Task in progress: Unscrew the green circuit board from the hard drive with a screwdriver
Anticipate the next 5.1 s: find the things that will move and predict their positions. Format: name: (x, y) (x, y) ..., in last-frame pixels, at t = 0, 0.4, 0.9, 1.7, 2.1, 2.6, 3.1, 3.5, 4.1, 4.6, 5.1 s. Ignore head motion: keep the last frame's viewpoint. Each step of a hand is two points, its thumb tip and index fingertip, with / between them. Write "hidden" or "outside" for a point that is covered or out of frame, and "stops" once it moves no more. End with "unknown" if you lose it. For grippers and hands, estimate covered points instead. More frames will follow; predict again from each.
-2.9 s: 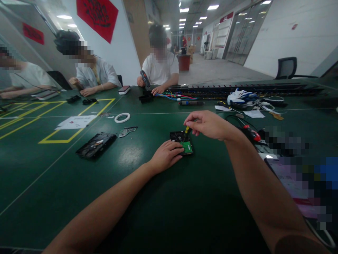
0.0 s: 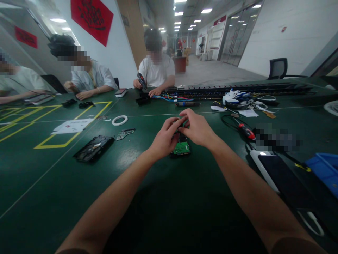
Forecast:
yellow and black screwdriver: (181, 126) (178, 131) (178, 130) (180, 133) (180, 133) (180, 132) (181, 132) (182, 132) (183, 133) (183, 132) (183, 130)
left hand: (177, 133)/(185, 117) (177, 129)/(184, 120) (179, 130)/(183, 120) (180, 129)/(187, 120) (180, 130)/(186, 120) (180, 130)/(186, 120) (183, 132)/(186, 123) (181, 130)/(188, 120) (182, 131)/(189, 120) (182, 130)/(188, 121) (185, 127)/(190, 119)
right hand: (181, 127)/(179, 116) (211, 148)/(216, 134) (245, 159)/(257, 154) (171, 158)/(185, 142) (165, 154)/(184, 138) (174, 157)/(184, 139) (186, 163)/(186, 139) (186, 162)/(188, 134) (186, 159)/(181, 150) stops

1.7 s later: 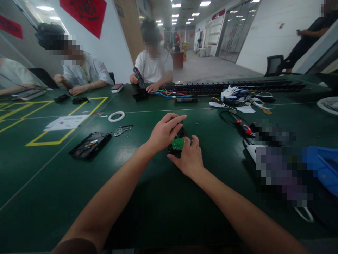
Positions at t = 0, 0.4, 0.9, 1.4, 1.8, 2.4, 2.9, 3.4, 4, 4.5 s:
left hand: (180, 125)/(187, 115) (180, 125)/(187, 116) (180, 125)/(187, 115) (184, 128)/(186, 118) (182, 126)/(189, 115) (183, 126)/(189, 116) (183, 126)/(189, 116) (185, 122)/(190, 115) (185, 123)/(190, 117) (188, 125)/(187, 120)
right hand: (171, 153)/(185, 137) (165, 150)/(184, 134) (174, 153)/(183, 135) (186, 158)/(186, 134) (185, 157)/(187, 130) (186, 154)/(181, 145) stops

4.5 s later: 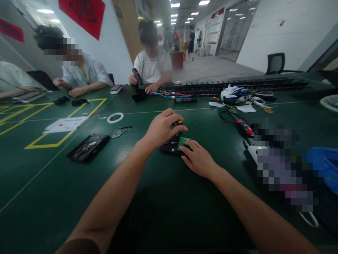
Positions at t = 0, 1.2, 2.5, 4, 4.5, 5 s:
left hand: (186, 126)/(184, 121) (178, 124)/(189, 120) (182, 123)/(186, 116) (185, 126)/(178, 121) (183, 123)/(184, 117) (181, 121)/(186, 117)

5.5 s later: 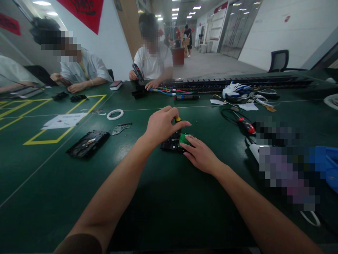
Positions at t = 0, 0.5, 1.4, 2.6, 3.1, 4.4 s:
left hand: (189, 123)/(177, 121) (181, 119)/(192, 115) (182, 121)/(192, 116) (181, 121)/(192, 117) (186, 122)/(189, 114) (187, 122)/(189, 116)

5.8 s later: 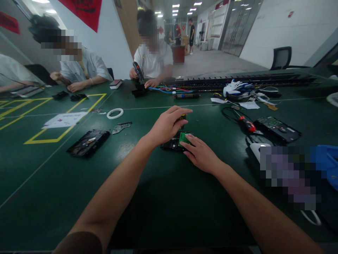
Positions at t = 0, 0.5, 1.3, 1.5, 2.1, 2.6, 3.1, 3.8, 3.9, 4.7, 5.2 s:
left hand: (185, 120)/(193, 112) (186, 120)/(188, 117) (182, 119)/(192, 114) (188, 123)/(187, 119) (187, 122)/(186, 115) (181, 119)/(192, 113) (185, 121)/(190, 114) (186, 121)/(188, 113) (187, 122)/(188, 115) (182, 120)/(189, 112) (183, 120)/(191, 112)

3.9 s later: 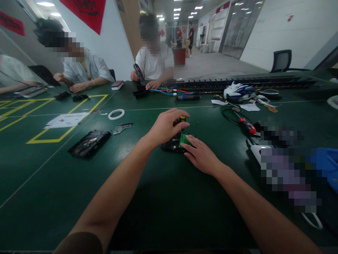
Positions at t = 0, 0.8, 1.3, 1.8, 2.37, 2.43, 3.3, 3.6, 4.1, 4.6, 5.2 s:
left hand: (188, 123)/(189, 116) (183, 121)/(190, 114) (184, 121)/(192, 114) (183, 118)/(192, 109) (189, 122)/(191, 115) (190, 123)/(191, 116) (187, 119)/(191, 111) (187, 120)/(191, 112) (188, 120)/(189, 112) (188, 120)/(190, 110) (187, 121)/(187, 109)

